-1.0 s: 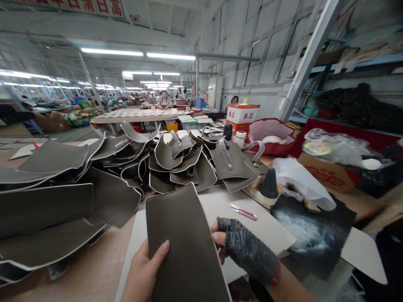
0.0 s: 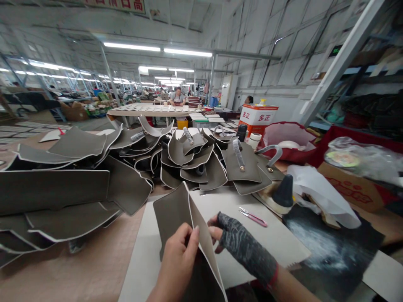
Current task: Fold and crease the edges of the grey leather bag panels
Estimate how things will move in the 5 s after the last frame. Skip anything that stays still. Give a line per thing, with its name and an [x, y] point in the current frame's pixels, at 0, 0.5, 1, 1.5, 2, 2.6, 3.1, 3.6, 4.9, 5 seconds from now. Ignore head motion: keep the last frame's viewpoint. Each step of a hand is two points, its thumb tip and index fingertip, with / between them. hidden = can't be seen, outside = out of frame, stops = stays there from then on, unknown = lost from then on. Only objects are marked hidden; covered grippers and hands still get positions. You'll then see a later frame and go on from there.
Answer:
grey leather bag panel: [188, 245] [190, 252] [190, 244] [174, 242] [199, 257] [206, 258] [206, 262] [205, 254] [199, 212] [203, 217]
left hand: [197, 229]/[191, 248] [197, 226]/[191, 244] [192, 227]/[184, 246] [186, 219]/[183, 238] [167, 223]/[173, 216] [176, 233]/[181, 230] [200, 230]/[204, 233] [203, 231]/[203, 233] [188, 219]/[184, 211] [196, 223]/[194, 217]
right hand: [210, 231]/[209, 232] [208, 253]/[201, 242] [220, 227]/[216, 223] [208, 240]/[203, 225] [227, 218]/[218, 219] [233, 219]/[226, 226] [229, 223]/[216, 210] [222, 218]/[226, 221] [236, 219]/[229, 221] [234, 222]/[227, 222]

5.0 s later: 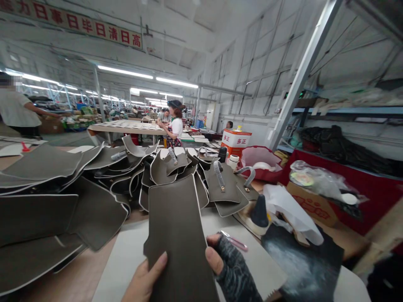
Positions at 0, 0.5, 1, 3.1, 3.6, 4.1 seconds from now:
grey leather bag panel: [178, 245] [188, 257] [191, 273] hidden hidden hidden
grey leather bag panel: [222, 185] [222, 185] [222, 185] [222, 185] [211, 207] [191, 246]
left hand: [171, 253]/[171, 247] [184, 269]/[185, 263] [184, 261]/[185, 260] unknown
right hand: [205, 246]/[200, 248] [206, 227]/[209, 233] [207, 239]/[214, 254] unknown

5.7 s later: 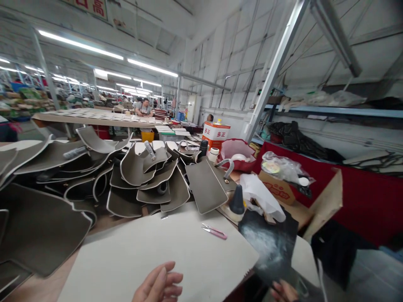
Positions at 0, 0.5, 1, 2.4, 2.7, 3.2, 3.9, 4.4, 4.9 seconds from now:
grey leather bag panel: [206, 186] [204, 183] [177, 272] outside outside outside outside outside outside

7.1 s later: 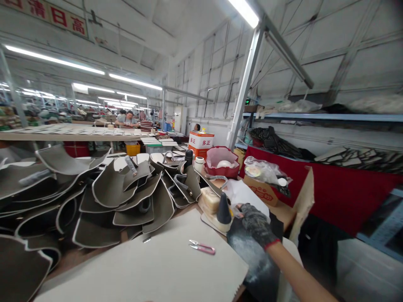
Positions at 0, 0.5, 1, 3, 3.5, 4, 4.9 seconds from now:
grey leather bag panel: [211, 185] [219, 178] [179, 215] hidden hidden hidden hidden
grey leather bag panel: [192, 183] [192, 183] hidden hidden [169, 201] outside outside
right hand: [244, 215]/[242, 210] [234, 174]/[233, 173] [206, 248]/[201, 251] unknown

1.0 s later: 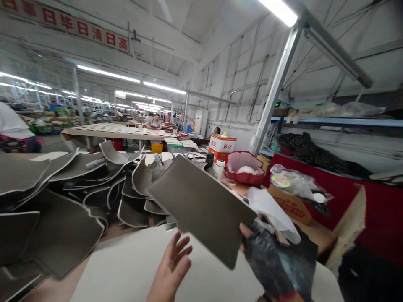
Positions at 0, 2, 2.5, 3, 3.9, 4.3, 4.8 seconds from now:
grey leather bag panel: hidden hidden [192, 196] [152, 277] outside outside outside

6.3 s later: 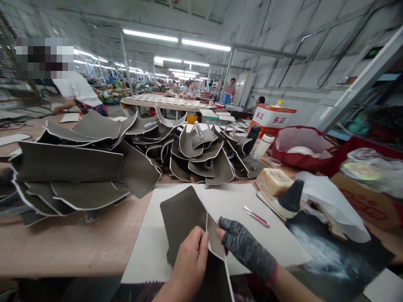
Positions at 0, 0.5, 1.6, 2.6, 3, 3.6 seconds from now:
grey leather bag panel: [194, 243] [193, 240] [194, 223] [215, 247] [216, 252] [216, 247]
left hand: [205, 233]/[205, 247] [199, 225]/[199, 238] [191, 215]/[192, 214] [187, 224]/[191, 223] [207, 224]/[209, 224] [207, 214]/[203, 224]
right hand: [214, 228]/[218, 236] [210, 237]/[204, 225] [233, 226]/[224, 217] [247, 222]/[243, 227] [247, 227]/[243, 229] [258, 219]/[252, 208]

